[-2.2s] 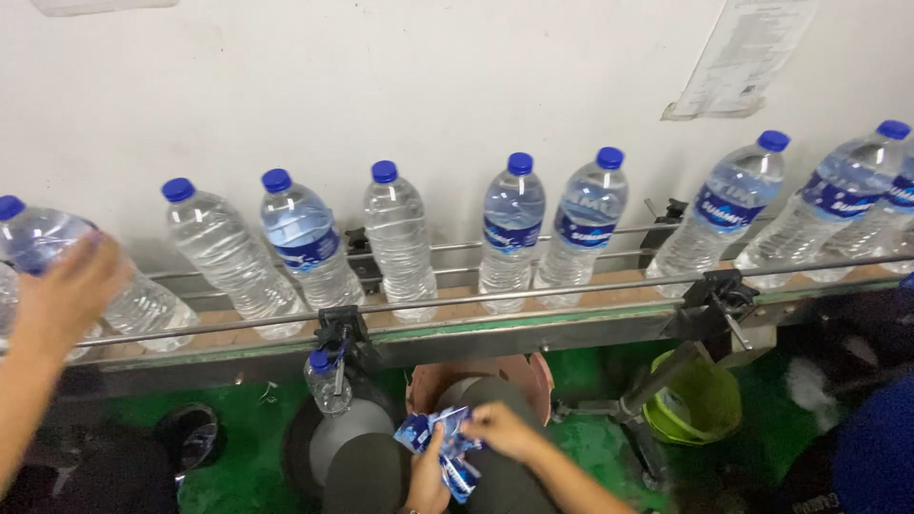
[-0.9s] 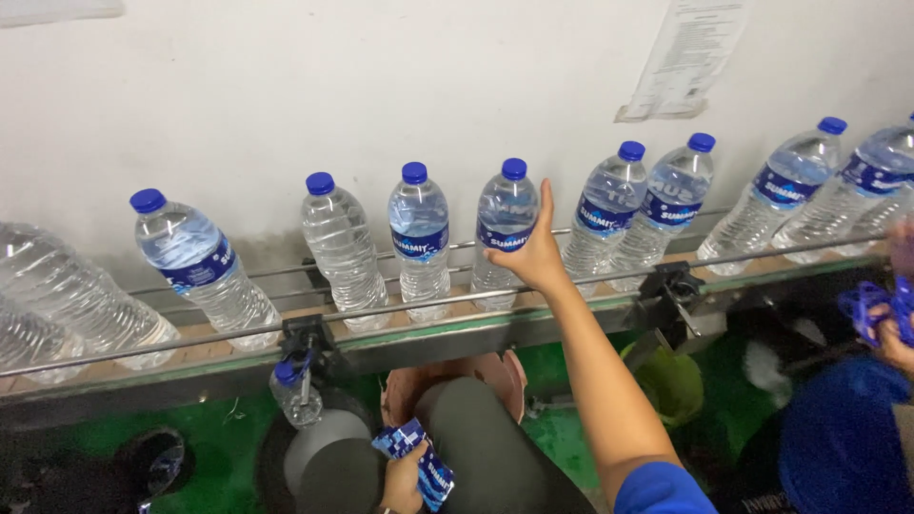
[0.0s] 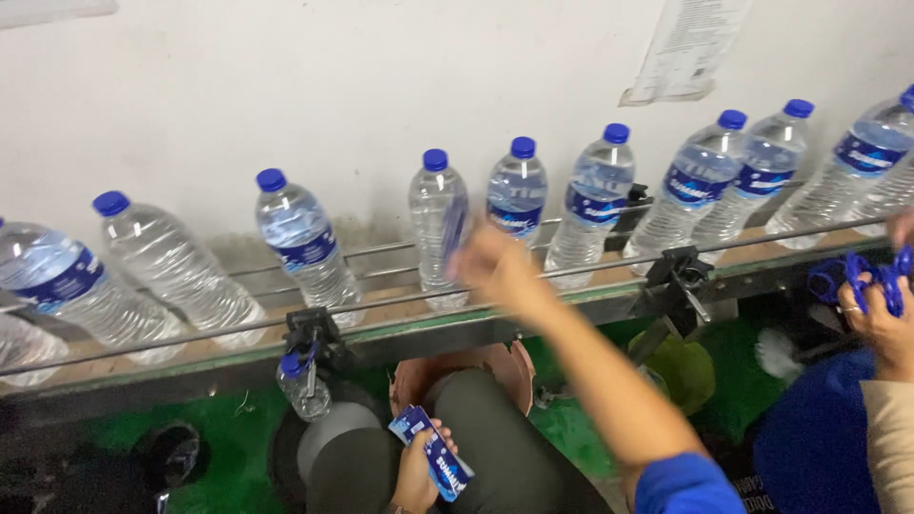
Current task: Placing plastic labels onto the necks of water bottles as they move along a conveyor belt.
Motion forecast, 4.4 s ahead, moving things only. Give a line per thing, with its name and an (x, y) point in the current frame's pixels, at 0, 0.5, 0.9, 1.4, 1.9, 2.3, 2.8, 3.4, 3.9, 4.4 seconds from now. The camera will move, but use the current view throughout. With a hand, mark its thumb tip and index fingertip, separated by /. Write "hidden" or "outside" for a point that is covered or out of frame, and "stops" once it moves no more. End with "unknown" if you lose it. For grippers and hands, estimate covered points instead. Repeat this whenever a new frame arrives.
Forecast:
blue Summit label sleeve: (456, 231) (458, 176) (511, 191) (570, 209) (628, 201) stops
blue Summit label sleeve: hidden hidden hidden hidden (425, 423) (303, 147) (425, 179) (528, 211) (754, 172) (754, 172)
blue Summit label sleeve: hidden hidden hidden hidden hidden hidden hidden hidden (424, 419) (344, 186)
left hand: (435, 427)/(440, 424) (437, 430)/(437, 428) (438, 427)/(443, 431) (438, 426)/(436, 430) (422, 419)/(418, 416) (432, 430)/(436, 424) (430, 426)/(429, 429) (438, 425)/(434, 425) (419, 419)/(424, 419) (432, 425)/(432, 423)
right hand: (451, 278)/(457, 277) (470, 201)/(473, 135) (503, 213)/(575, 148) (550, 223)/(627, 162) (436, 434)/(447, 438) (436, 177)/(443, 166) (465, 188)/(511, 109) (524, 235)/(595, 180) (434, 408)/(434, 410) (393, 186)/(395, 171)

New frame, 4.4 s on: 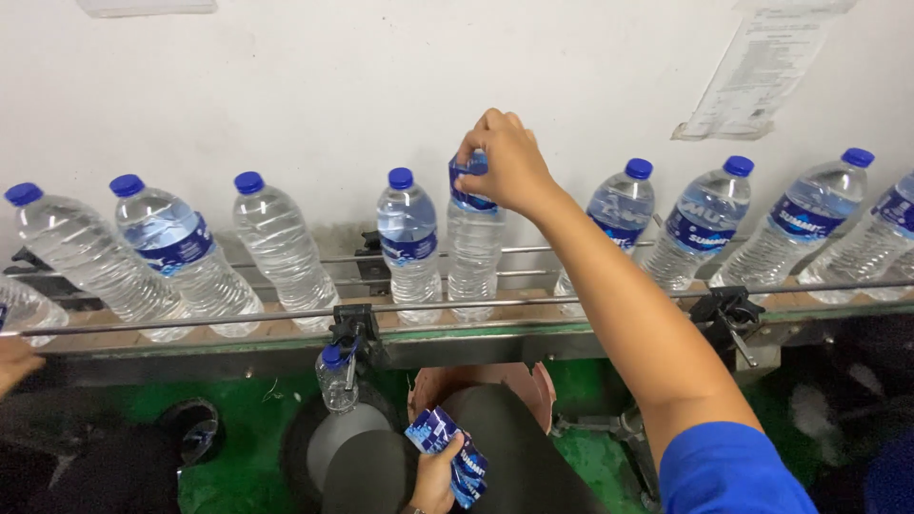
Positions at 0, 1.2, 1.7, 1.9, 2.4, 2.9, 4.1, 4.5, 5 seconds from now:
blue Summit label sleeve: (473, 183) outside stops
blue Summit label sleeve: hidden hidden (541, 177) (506, 174) (555, 188) (601, 231) (863, 203) stops
blue Summit label sleeve: hidden hidden hidden hidden hidden hidden (554, 181) (593, 183) (651, 222)
right hand: (458, 191)/(463, 177) (496, 385)/(498, 372) (494, 241)/(490, 228) (481, 198)/(489, 179) (528, 219)/(583, 140) (570, 248)/(643, 172) (540, 189)/(549, 172) (564, 206)/(617, 131) (602, 242)/(700, 190)

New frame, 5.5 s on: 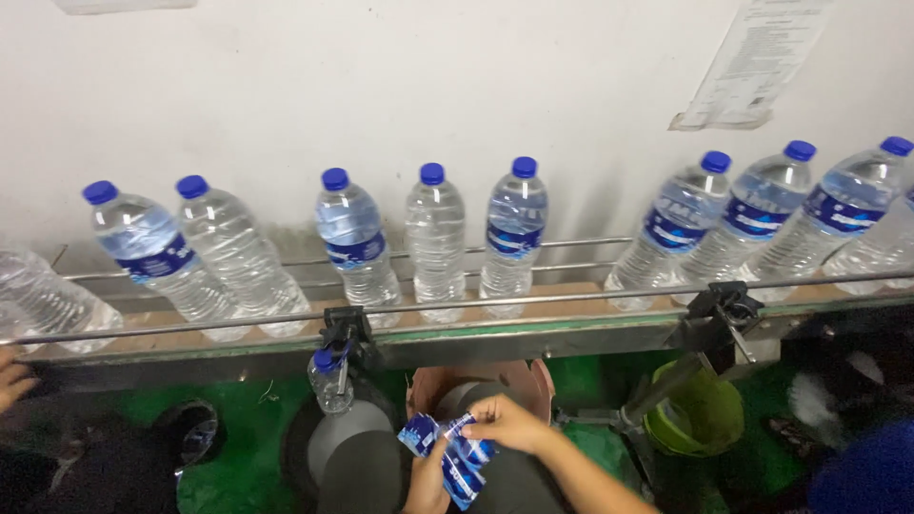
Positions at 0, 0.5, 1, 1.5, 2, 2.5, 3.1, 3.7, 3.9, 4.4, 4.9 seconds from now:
blue Summit label sleeve: (466, 437) (475, 175) (552, 203) (601, 226) (686, 222) (686, 222) (686, 222) (686, 222) (686, 222) hidden hidden
blue Summit label sleeve: hidden hidden hidden hidden (468, 443) (591, 147) (600, 178) (673, 224) stops
blue Summit label sleeve: hidden hidden hidden hidden hidden hidden hidden hidden hidden (495, 144) (511, 187)
left hand: (444, 426)/(448, 423) (456, 432)/(458, 429) (456, 432)/(451, 429) (462, 436)/(460, 441) (455, 430)/(457, 435) (453, 441)/(459, 435) (457, 435)/(454, 440) (457, 433)/(447, 439) (447, 428)/(449, 431) (441, 437)/(449, 431) (452, 434)/(459, 438)
right hand: (462, 428)/(476, 432) (470, 192)/(476, 169) (520, 222)/(595, 151) (569, 251)/(629, 182) (462, 447)/(475, 451) (531, 181)/(544, 179) (554, 208)/(616, 141) (574, 306)/(610, 289) (452, 441)/(458, 424) (493, 181)/(505, 184) (510, 218)/(546, 135)

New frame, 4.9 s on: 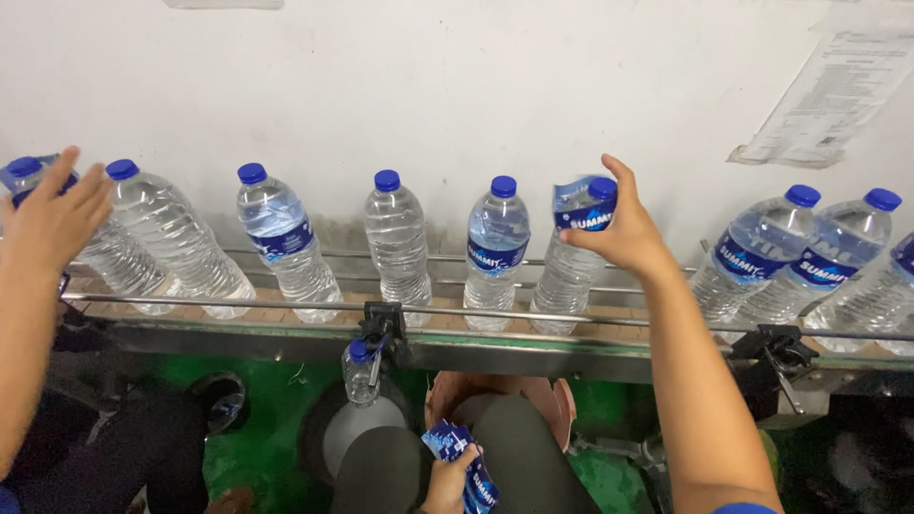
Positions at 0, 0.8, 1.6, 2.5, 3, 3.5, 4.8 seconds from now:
blue Summit label sleeve: (586, 207) outside outside outside outside outside hidden
blue Summit label sleeve: hidden hidden (597, 208) (741, 255) stops
blue Summit label sleeve: hidden hidden hidden hidden (525, 328) (561, 203) (700, 259)
left hand: (473, 443)/(479, 449) (469, 435)/(469, 448) (475, 443)/(471, 454) (475, 440)/(473, 469) (464, 437)/(473, 444) (469, 442)/(469, 446) (472, 448)/(464, 445)
right hand: (563, 236)/(608, 158) (480, 429)/(487, 418) (560, 220)/(566, 195) (619, 306)/(680, 292) (500, 353)/(499, 353) (524, 228)/(532, 176) (648, 273)/(742, 219)

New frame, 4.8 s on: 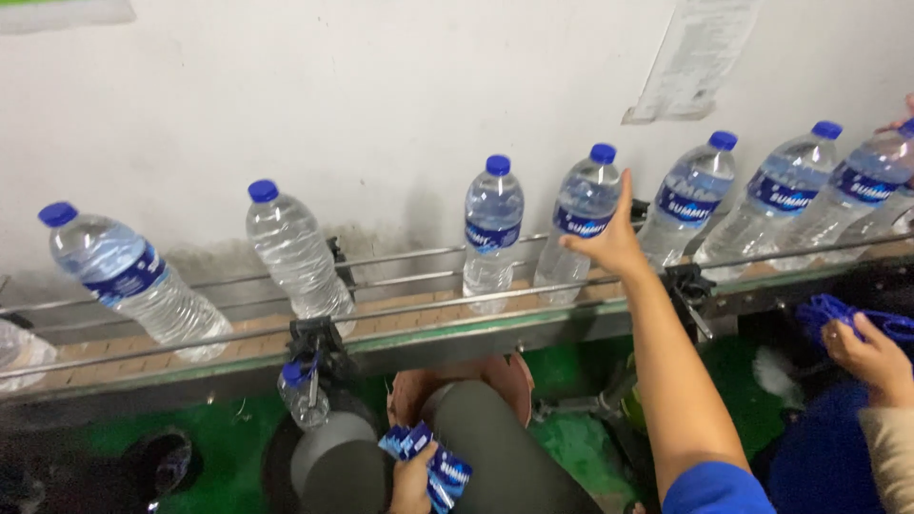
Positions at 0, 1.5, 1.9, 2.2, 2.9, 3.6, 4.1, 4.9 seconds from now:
blue Summit label sleeve: (581, 220) (723, 194) (723, 194) (723, 194) hidden hidden hidden hidden
blue Summit label sleeve: hidden (423, 195) (492, 231) (611, 220) stops
blue Summit label sleeve: hidden hidden hidden hidden hidden hidden (385, 376) (389, 228)
right hand: (559, 239)/(631, 174) (436, 224)/(467, 138) (479, 254)/(546, 185) (455, 388)/(472, 357) (422, 432)/(418, 424) (415, 438)/(416, 442) (428, 374)/(438, 378) (471, 181)/(522, 117)

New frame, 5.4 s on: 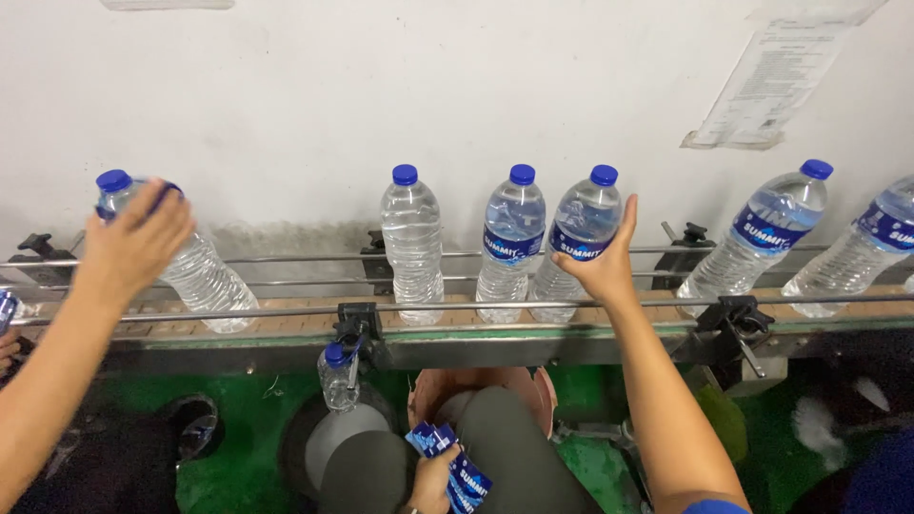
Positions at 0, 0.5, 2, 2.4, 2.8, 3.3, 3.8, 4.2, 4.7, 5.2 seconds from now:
bundle of blue plastic labels: (450, 463) (440, 455) (445, 467) (447, 471) (439, 470) (438, 467) (439, 465) (432, 462) (421, 456) (425, 451)
blue Summit label sleeve: (580, 244) (864, 228) (864, 228) (864, 228) (864, 228) hidden hidden hidden hidden hidden
blue Summit label sleeve: hidden (458, 433) (630, 230) (847, 227) stops
left hand: (456, 440)/(456, 441) (445, 425)/(455, 429) (452, 440)/(456, 441) (450, 444)/(455, 443) (438, 443)/(446, 437) (435, 440)/(445, 439) (436, 446)/(450, 442) (435, 442)/(440, 450) (421, 430)/(420, 444) (429, 437)/(430, 438)
right hand: (551, 250)/(636, 192) (451, 438)/(454, 448) (586, 240)/(676, 191) (604, 296)/(662, 278) (439, 427)/(441, 407) (427, 431)/(423, 434) (434, 438)/(424, 429) (429, 435)/(425, 426) (428, 443)/(433, 440) (430, 441)/(433, 437)

